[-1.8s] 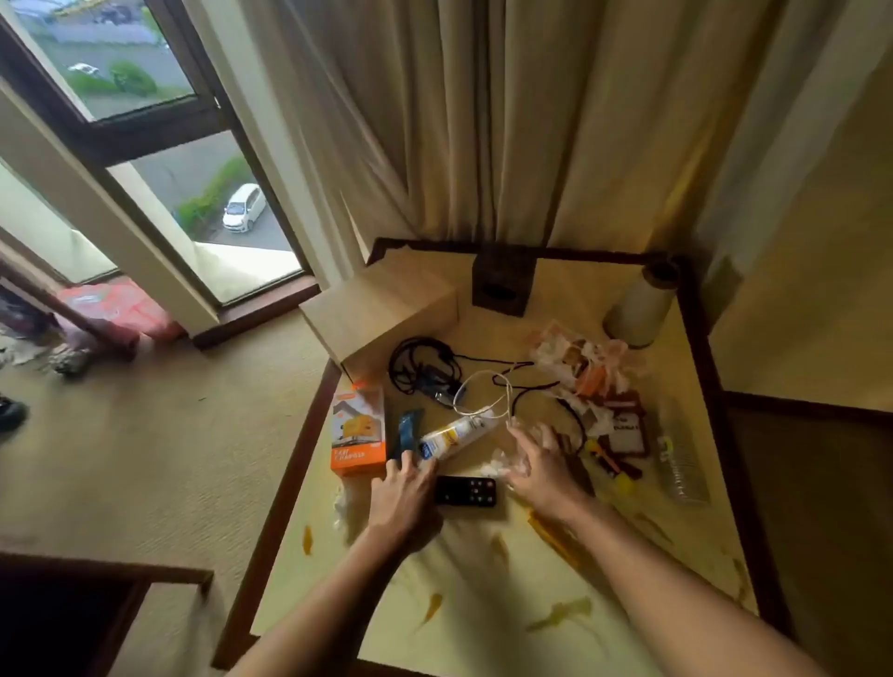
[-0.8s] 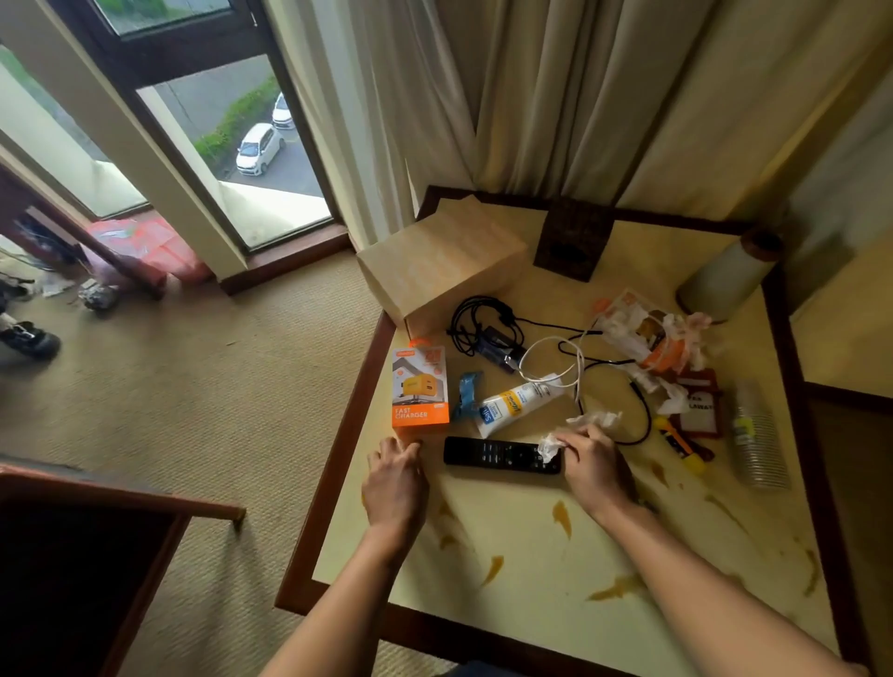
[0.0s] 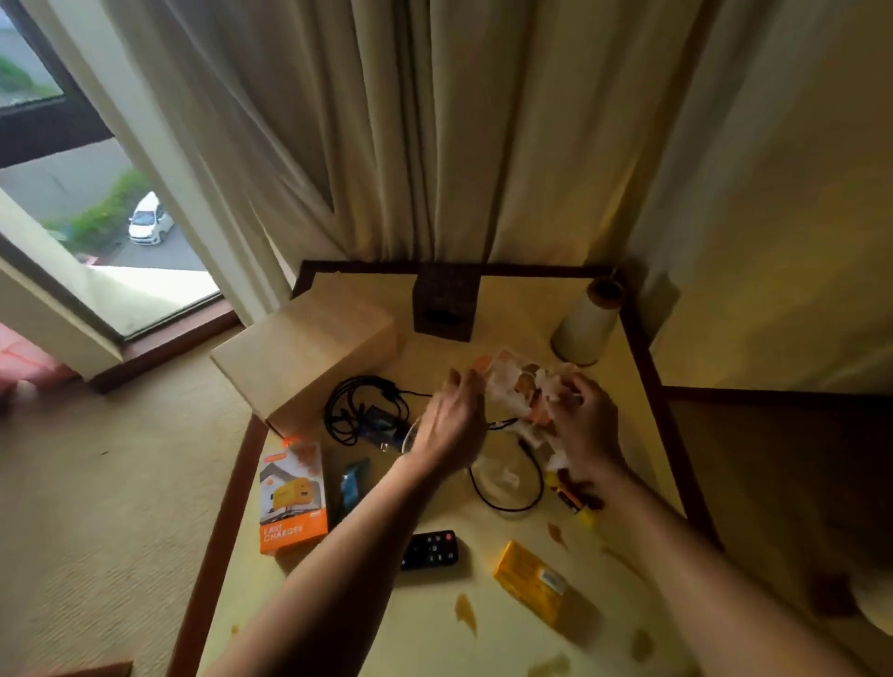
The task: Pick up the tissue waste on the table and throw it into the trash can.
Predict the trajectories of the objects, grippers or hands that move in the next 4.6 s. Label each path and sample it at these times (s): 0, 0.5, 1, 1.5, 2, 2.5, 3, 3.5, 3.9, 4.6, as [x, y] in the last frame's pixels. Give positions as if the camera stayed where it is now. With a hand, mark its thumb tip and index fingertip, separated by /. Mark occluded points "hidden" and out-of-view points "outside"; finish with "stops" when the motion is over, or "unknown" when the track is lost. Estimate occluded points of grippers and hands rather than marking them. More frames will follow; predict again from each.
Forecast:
crumpled white tissue wad: [558, 384] [563, 378] [570, 421] [553, 438] [602, 381] [603, 385] [664, 395] outside outside outside
left hand: [474, 388]/[481, 380] [506, 379]/[508, 367] [514, 407]/[527, 402] [507, 481]/[512, 461] [585, 407]/[575, 393] [577, 406]/[573, 403] [587, 365]/[587, 379] [829, 668]/[854, 670] outside outside
right hand: [551, 388]/[555, 378] [568, 391]/[564, 386] [584, 425]/[569, 412] [559, 445]/[551, 437] [602, 378]/[596, 369] [607, 393]/[607, 400] [654, 392]/[649, 386] outside outside outside

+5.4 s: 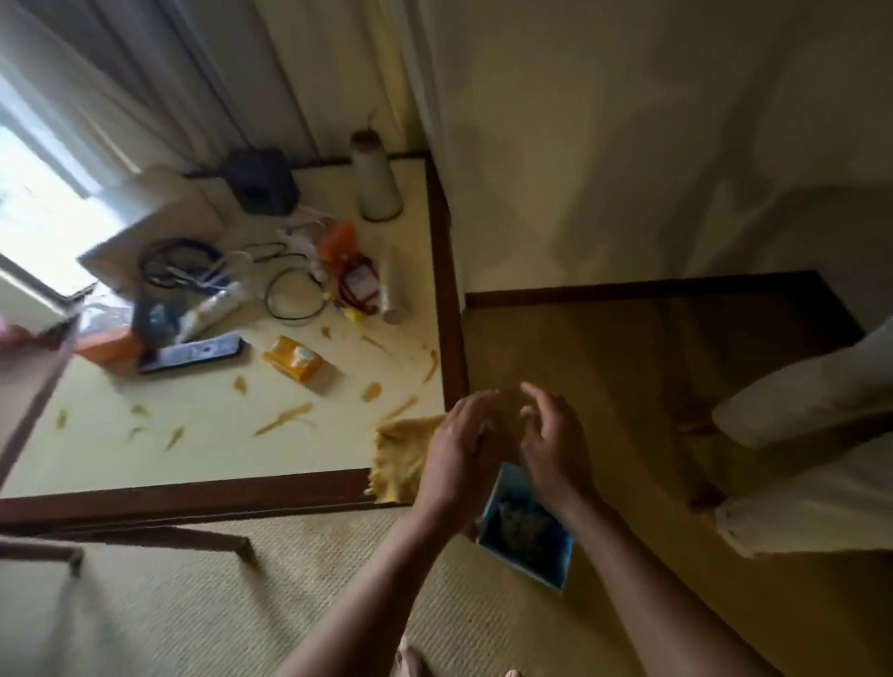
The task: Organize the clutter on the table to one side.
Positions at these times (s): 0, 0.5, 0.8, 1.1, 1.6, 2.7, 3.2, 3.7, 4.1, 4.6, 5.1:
blue plastic wrapper: [160, 324] [160, 324] [160, 324] [160, 324] [160, 324] [145, 270] [389, 307] [545, 481] [521, 503] hidden hidden
black remote control: [191, 353] [191, 353] [178, 354] [187, 348] [204, 290] [190, 278] stops
yellow packet: [293, 359] [293, 359] [269, 347] [268, 337] [261, 281] [263, 269] stops
left hand: [493, 421]/[502, 393] [192, 354]/[222, 333] [164, 370]/[183, 328] [175, 352]/[184, 316] [193, 303]/[179, 265] [139, 273]/[136, 265] [372, 303]/[373, 292] [545, 482]/[550, 472] [523, 504]/[521, 502] [533, 477]/[540, 471] [488, 361]/[496, 333]
right hand: [529, 407]/[525, 382] [282, 335]/[286, 319] [247, 355]/[262, 322] [243, 338]/[262, 306] [247, 287]/[258, 263] [231, 281]/[245, 251] [438, 331]/[437, 326] [579, 487]/[568, 505] [555, 523]/[570, 511] [565, 494]/[575, 483] [521, 353]/[515, 350]

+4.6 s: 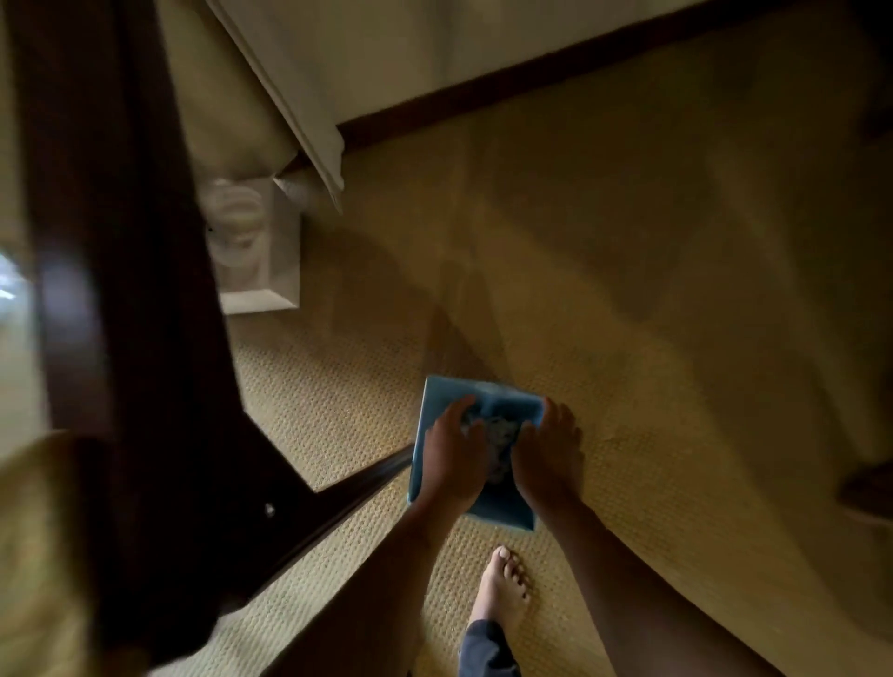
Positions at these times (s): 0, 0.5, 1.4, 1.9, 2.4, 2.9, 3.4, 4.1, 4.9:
right hand: [531, 424]/[548, 399] outside/[146, 156] outside outside outside outside outside outside outside

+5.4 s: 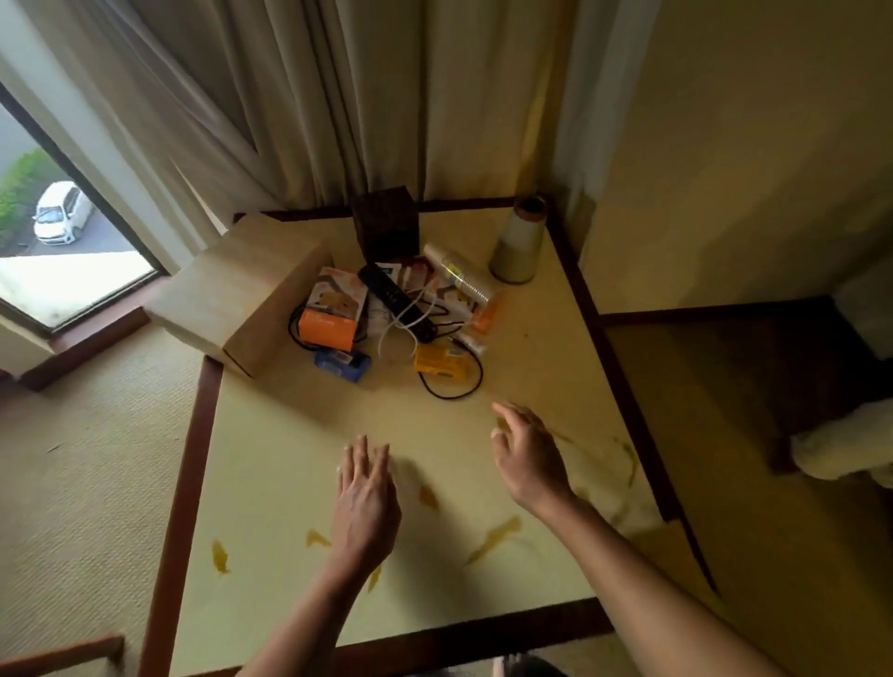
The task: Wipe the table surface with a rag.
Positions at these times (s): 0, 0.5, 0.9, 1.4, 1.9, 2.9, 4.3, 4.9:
yellow rag: [670, 565] [673, 581] [619, 440] [596, 422] [560, 342] [508, 511] [507, 435] [510, 513]
left hand: [381, 467]/[380, 437] [404, 478]/[390, 444] [411, 482]/[395, 445] [400, 461]/[382, 429] stops
right hand: [499, 426]/[497, 401] [638, 566]/[661, 528] [595, 428]/[624, 408] [568, 427]/[575, 389] [539, 349]/[546, 323] [474, 523]/[472, 472] [479, 446]/[488, 403] [480, 520]/[503, 477]

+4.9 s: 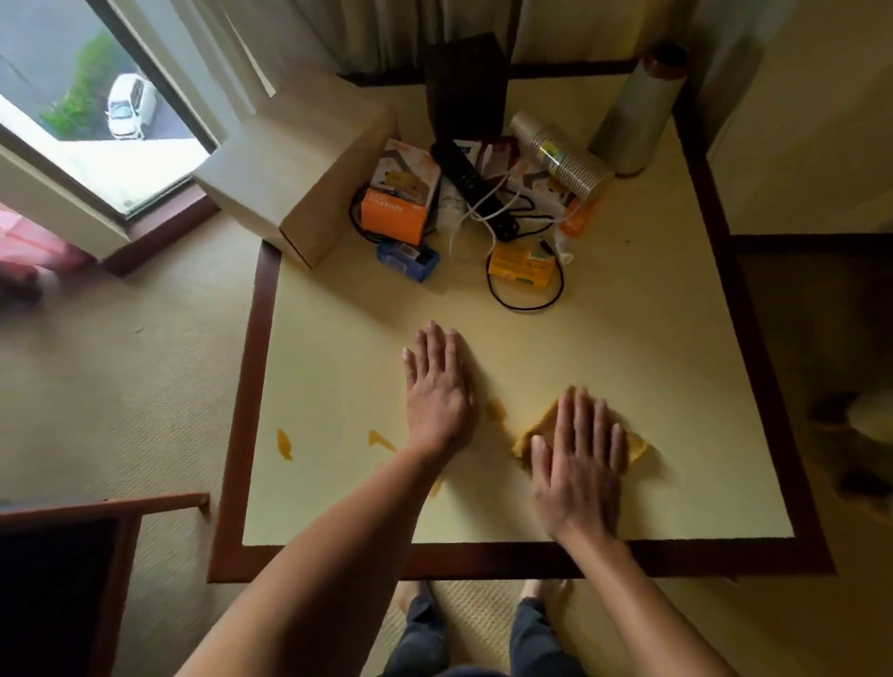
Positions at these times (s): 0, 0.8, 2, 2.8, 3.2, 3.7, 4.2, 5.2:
yellow rag: [579, 437] [451, 338] [295, 307] [271, 447] [470, 443] [480, 447] [390, 481] [718, 362]
left hand: [462, 371]/[446, 327] [300, 347]/[288, 304] [235, 327]/[262, 320] [201, 445]/[237, 422] [233, 449]/[217, 416] [231, 459]/[214, 420] [308, 479]/[283, 437] [542, 467]/[506, 416]
right hand: [542, 440]/[573, 398] [417, 325]/[460, 298] [260, 314]/[290, 274] [237, 471]/[243, 411] [435, 450]/[461, 398] [440, 457]/[461, 409] [350, 505]/[356, 447] [682, 356]/[696, 316]

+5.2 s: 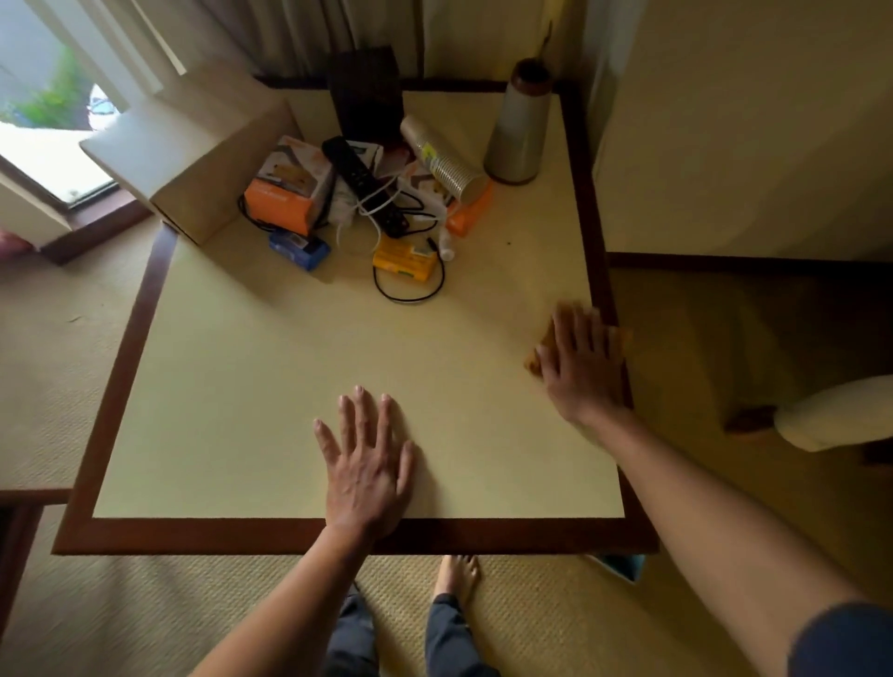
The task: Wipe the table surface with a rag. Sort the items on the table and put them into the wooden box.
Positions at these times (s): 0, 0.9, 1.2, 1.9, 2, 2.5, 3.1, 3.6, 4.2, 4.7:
yellow rag: [576, 352] [516, 436] [564, 448] hidden hidden hidden hidden hidden [550, 420] hidden
wooden box: [188, 148] [188, 148] [188, 148] [188, 148] [188, 148] [202, 141] [108, 59] [336, 279] [369, 345] [370, 359]
left hand: [406, 445]/[378, 397] [409, 445]/[380, 400] [414, 446]/[386, 398] [169, 169]/[173, 168] [139, 138]/[127, 139] [138, 145]/[121, 173] outside/[34, 75] [226, 270]/[230, 252] [267, 342]/[262, 309] [293, 205]/[272, 182]
right hand: [543, 345]/[562, 311] [477, 438]/[497, 390] [534, 447]/[555, 408] [280, 188]/[282, 183] [250, 145]/[254, 144] [251, 85]/[277, 88] outside [447, 220]/[450, 247] [458, 319]/[460, 324] [418, 224]/[419, 216]

